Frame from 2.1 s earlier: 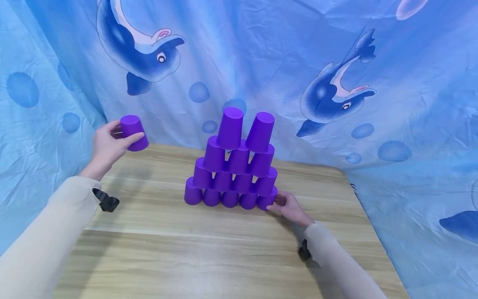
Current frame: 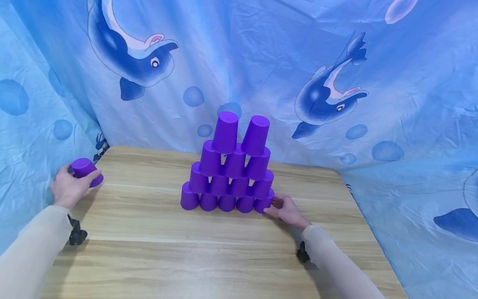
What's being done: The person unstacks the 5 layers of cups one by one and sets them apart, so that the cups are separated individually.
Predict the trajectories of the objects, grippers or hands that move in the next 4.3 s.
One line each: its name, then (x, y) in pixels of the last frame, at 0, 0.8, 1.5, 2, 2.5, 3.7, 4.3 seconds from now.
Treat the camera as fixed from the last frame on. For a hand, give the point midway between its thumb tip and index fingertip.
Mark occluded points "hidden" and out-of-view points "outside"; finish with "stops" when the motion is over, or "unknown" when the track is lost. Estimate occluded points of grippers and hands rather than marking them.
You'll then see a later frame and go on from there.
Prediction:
purple plastic cup: (226, 132) (226, 132) (226, 132) (226, 132) (226, 131) (203, 119) (165, 137)
left hand: (74, 168) (121, 130) (198, 130) (213, 127) (220, 126) (199, 117) (159, 135)

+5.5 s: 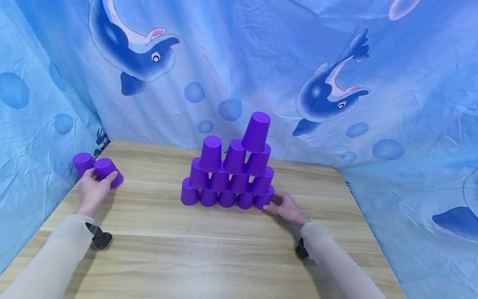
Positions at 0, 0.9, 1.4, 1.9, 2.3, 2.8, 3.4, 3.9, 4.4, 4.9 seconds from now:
purple plastic cup: (109, 172) (112, 169) (117, 166) stops
purple plastic cup: (256, 132) (256, 132) (256, 132) (256, 132) (256, 132) (256, 132) (257, 131) (258, 130) (227, 113) (188, 117)
left hand: (96, 170) (101, 165) (114, 139) (173, 130) (208, 124) (237, 125) (254, 128) (254, 127) (222, 109) (183, 114)

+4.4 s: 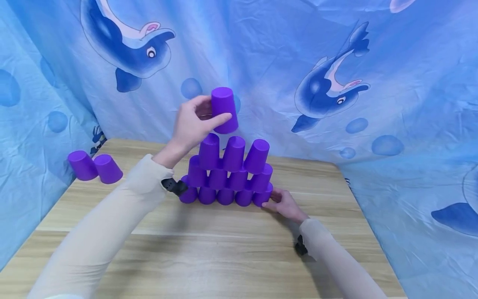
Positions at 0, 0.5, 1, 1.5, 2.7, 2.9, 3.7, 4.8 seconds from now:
purple plastic cup: (224, 110) (185, 115) (170, 139) (154, 159) (133, 170) stops
left hand: (219, 106) (179, 111) (163, 137) (145, 157) (121, 168) unknown

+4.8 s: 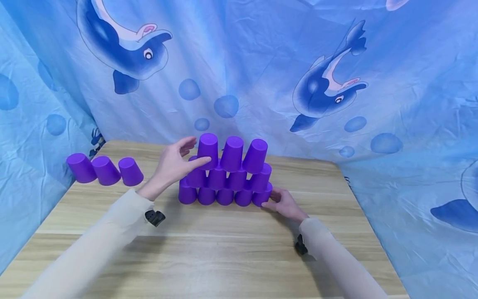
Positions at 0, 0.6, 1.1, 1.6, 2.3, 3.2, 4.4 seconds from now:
purple plastic cup: (208, 151) (207, 151) (208, 151) (206, 150) (177, 144) (157, 164) (153, 171)
left hand: (197, 148) (204, 150) (204, 149) (202, 148) (170, 142) (149, 162) (142, 169)

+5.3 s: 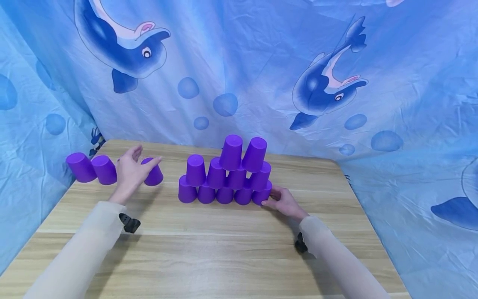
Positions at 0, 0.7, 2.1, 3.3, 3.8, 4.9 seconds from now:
purple plastic cup: (232, 153) (232, 153) (231, 152) (207, 143) (176, 146) (78, 170)
left hand: (142, 150) (197, 141) (228, 150) (202, 141) (171, 143) (70, 167)

